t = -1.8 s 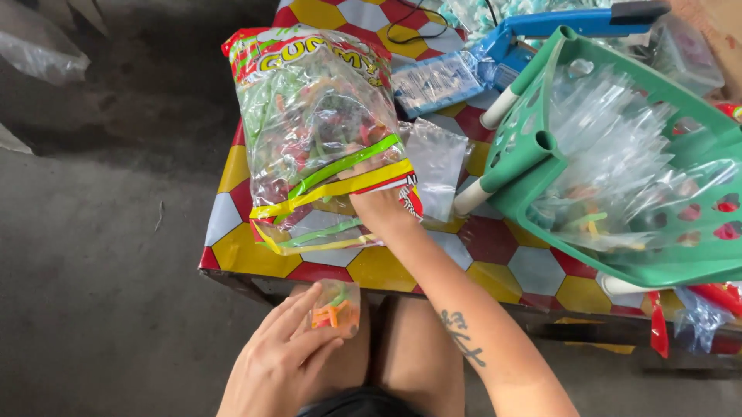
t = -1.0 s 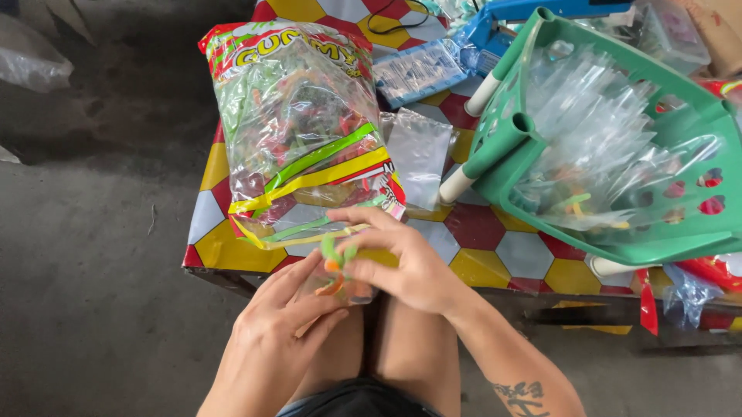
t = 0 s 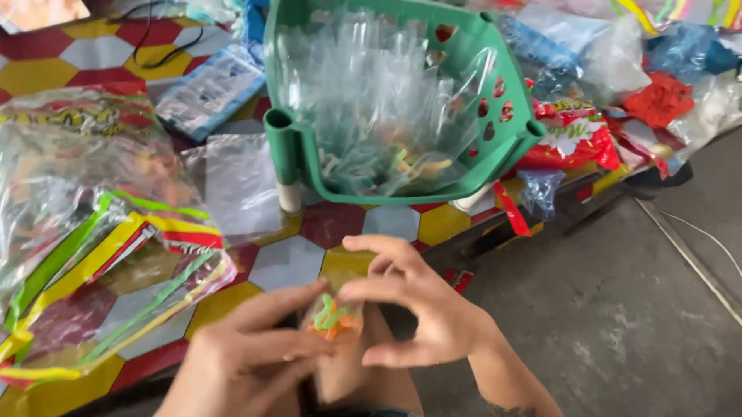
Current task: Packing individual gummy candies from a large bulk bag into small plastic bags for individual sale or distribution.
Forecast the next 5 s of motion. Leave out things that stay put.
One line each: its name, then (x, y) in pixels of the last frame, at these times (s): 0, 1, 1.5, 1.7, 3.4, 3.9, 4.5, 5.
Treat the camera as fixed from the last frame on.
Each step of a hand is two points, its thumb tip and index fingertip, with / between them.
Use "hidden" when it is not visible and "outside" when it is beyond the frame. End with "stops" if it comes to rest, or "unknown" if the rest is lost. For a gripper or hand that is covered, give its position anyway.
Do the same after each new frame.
small clear plastic bag: (334, 315) (438, 110) (455, 112) (452, 110) hidden hidden hidden hidden
small clear plastic bag: hidden hidden hidden (257, 214) (341, 332) (307, 386) outside outside
left hand: (317, 358)/(330, 343) (261, 249)/(269, 241) (279, 229)/(266, 210) (261, 229)/(263, 229) (448, 253)/(462, 229) (281, 406)/(291, 392) outside outside
right hand: (362, 349)/(349, 297) (452, 76)/(458, 70) (477, 139)/(477, 143) (462, 134)/(467, 133) (358, 311)/(356, 319) (311, 394)/(321, 380) outside/(258, 396) (103, 291)/(80, 283)

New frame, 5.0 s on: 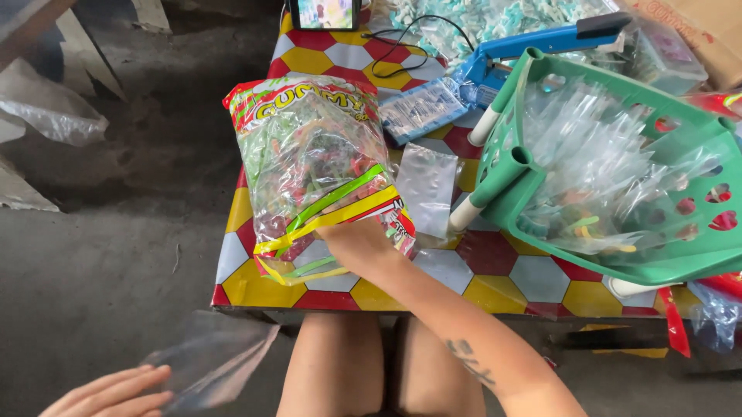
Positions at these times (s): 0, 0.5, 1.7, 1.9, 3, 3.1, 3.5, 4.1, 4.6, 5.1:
small clear plastic bag: (215, 361) (279, 341) (313, 335) (317, 334) (324, 321) (337, 320) (381, 291) (383, 287) (384, 297) (290, 331)
bunch of green and red gummy worms: hidden hidden (342, 238) (334, 240) (374, 237) (376, 235) (381, 254) (392, 269) (387, 306) (285, 343)
left hand: outside/(173, 395) (259, 386)/(259, 374) (288, 364)/(294, 350) (293, 365)/(297, 350) (313, 354)/(315, 342) (331, 343)/(334, 334) (385, 312)/(390, 303) (383, 321)/(389, 317) (380, 331)/(387, 326) (303, 367)/(299, 358)
right hand: (321, 231)/(305, 218) (321, 233)/(313, 231) (350, 225)/(365, 243) (334, 221)/(337, 197) (379, 234)/(379, 219) (383, 230)/(383, 215) (393, 245)/(394, 231) (390, 268)/(384, 257) (377, 261)/(380, 228) (337, 252)/(338, 234)

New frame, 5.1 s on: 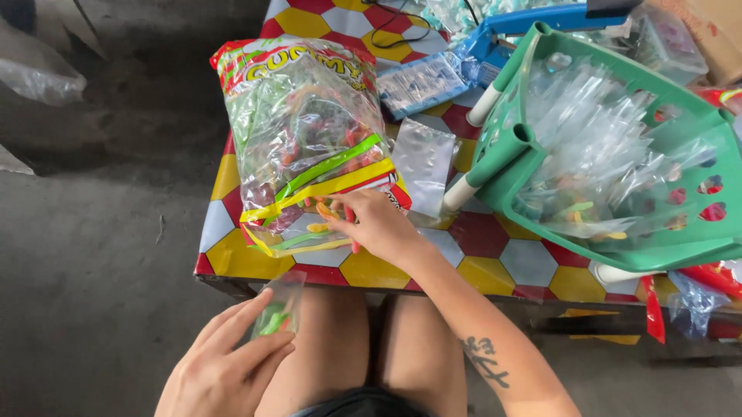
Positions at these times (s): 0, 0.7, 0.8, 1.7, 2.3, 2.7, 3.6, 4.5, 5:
small clear plastic bag: (278, 308) (283, 305) (284, 305) (291, 298) (350, 296) (344, 320) (306, 297) (353, 296) (434, 269)
bunch of green and red gummy worms: (272, 320) (286, 319) (289, 319) (296, 313) (348, 298) hidden hidden hidden hidden
bunch of orange, red and green gummy worms: (330, 212) (326, 217) (327, 215) (338, 206) (338, 258) (342, 330) (304, 308) hidden hidden
green gummy worm: hidden hidden hidden hidden hidden hidden hidden (365, 281) (435, 261)
left hand: (291, 345)/(287, 336) (291, 345)/(288, 338) (291, 347)/(289, 339) (298, 338)/(295, 332) (347, 323)/(355, 313) (338, 353)/(338, 342) (312, 330)/(311, 326) (355, 321)/(360, 311) (437, 294)/(442, 292)
right hand: (330, 229)/(331, 210) (331, 223)/(330, 220) (336, 222)/(332, 216) (346, 209)/(353, 211) (347, 273)/(341, 249) (355, 290)/(345, 282) (319, 190)/(326, 179) (373, 285)/(362, 268) (431, 321)/(426, 234)

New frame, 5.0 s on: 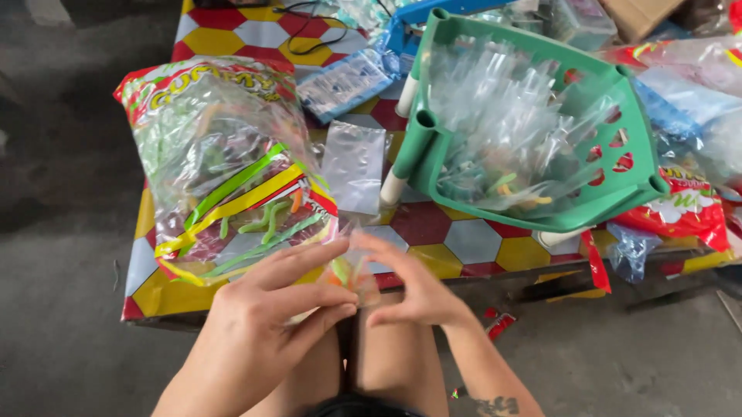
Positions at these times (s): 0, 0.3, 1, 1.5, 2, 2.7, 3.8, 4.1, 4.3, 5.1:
small clear plastic bag: (345, 278) (341, 291) (621, 225) (573, 153) (559, 144) (566, 142) stops
small clear plastic bag: hidden hidden hidden hidden (353, 212) (386, 221) (409, 170) (322, 202) (313, 317) (169, 362)
left hand: (346, 303)/(353, 300) (345, 296)/(345, 289) (410, 283)/(414, 249) (376, 250)/(376, 222) (367, 241)/(373, 233) (393, 232)/(388, 210) (373, 164)/(378, 164) (235, 292)/(250, 271) (268, 360)/(285, 330) (114, 415)/(125, 391)
right hand: (367, 327)/(354, 240) (350, 329)/(358, 303) (672, 209)/(667, 216) (589, 127)/(586, 132) (569, 128)/(592, 93) (394, 225)/(419, 158) (382, 306)/(379, 272) (371, 274)/(371, 237) (374, 298)/(377, 234) (265, 224)/(257, 231)

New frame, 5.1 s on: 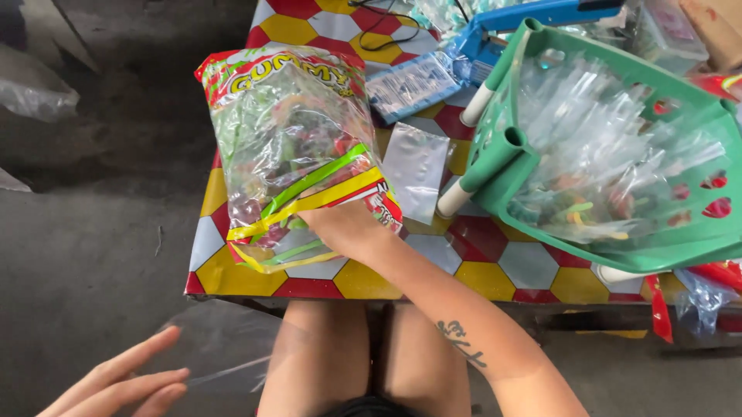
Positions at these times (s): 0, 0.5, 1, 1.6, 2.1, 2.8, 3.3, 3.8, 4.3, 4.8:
small clear plastic bag: (232, 345) (306, 337) (298, 321) (283, 318) (287, 311) (284, 307) (310, 309) (322, 313) (333, 309) (339, 311)
bunch of red and green gummy worms: hidden hidden (316, 327) (288, 329) (295, 326) (293, 320) (320, 320) hidden hidden hidden
bunch of yellow and green gummy worms: hidden hidden hidden hidden (295, 217) (308, 196) (336, 266) (340, 289) (349, 286) (336, 319)
left hand: (180, 390)/(192, 367) (279, 358)/(282, 350) (313, 346)/(315, 338) (285, 348)/(285, 345) (294, 345)/(293, 344) (291, 343)/(288, 339) (319, 339)/(323, 330) (329, 348)/(336, 341) stops
right hand: (324, 218)/(317, 224) (312, 221)/(313, 225) (324, 320)/(308, 319) (254, 199)/(244, 173) (304, 221)/(310, 217) (313, 198)/(305, 182) (347, 271)/(339, 253) (347, 294)/(333, 278) (350, 281)/(335, 271) (340, 312)/(326, 288)

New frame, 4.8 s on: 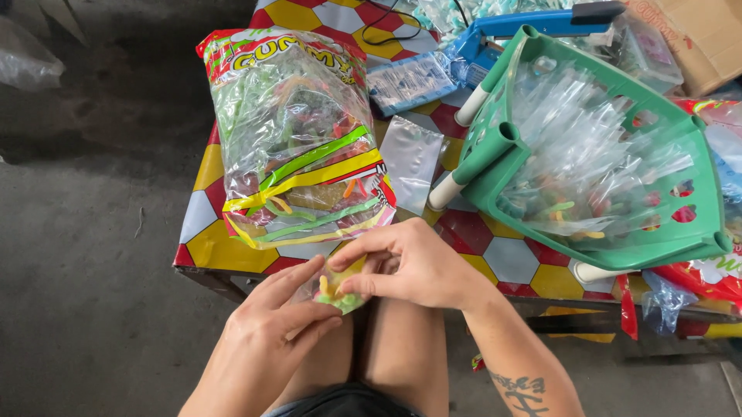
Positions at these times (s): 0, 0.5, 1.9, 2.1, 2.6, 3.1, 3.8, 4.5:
small clear plastic bag: (340, 286) (289, 313) (460, 307) (500, 312) outside (615, 188) (618, 196) (645, 187)
small clear plastic bag: hidden hidden hidden hidden hidden hidden (411, 229) (453, 242)
bunch of yellow and green gummy worms: (340, 290) (285, 320) hidden hidden hidden hidden hidden hidden
left hand: (330, 323)/(335, 317) (296, 345)/(290, 338) (490, 336)/(487, 332) (545, 339)/(550, 324) (456, 272)/(471, 241) (429, 276)/(439, 249) (410, 248)/(420, 229) (451, 263)/(456, 252)
right hand: (344, 282)/(331, 260) (283, 222)/(295, 219) (456, 351)/(452, 288) (536, 315)/(532, 310) outside (669, 179)/(659, 177) (623, 238)/(588, 223) (687, 230)/(685, 209)

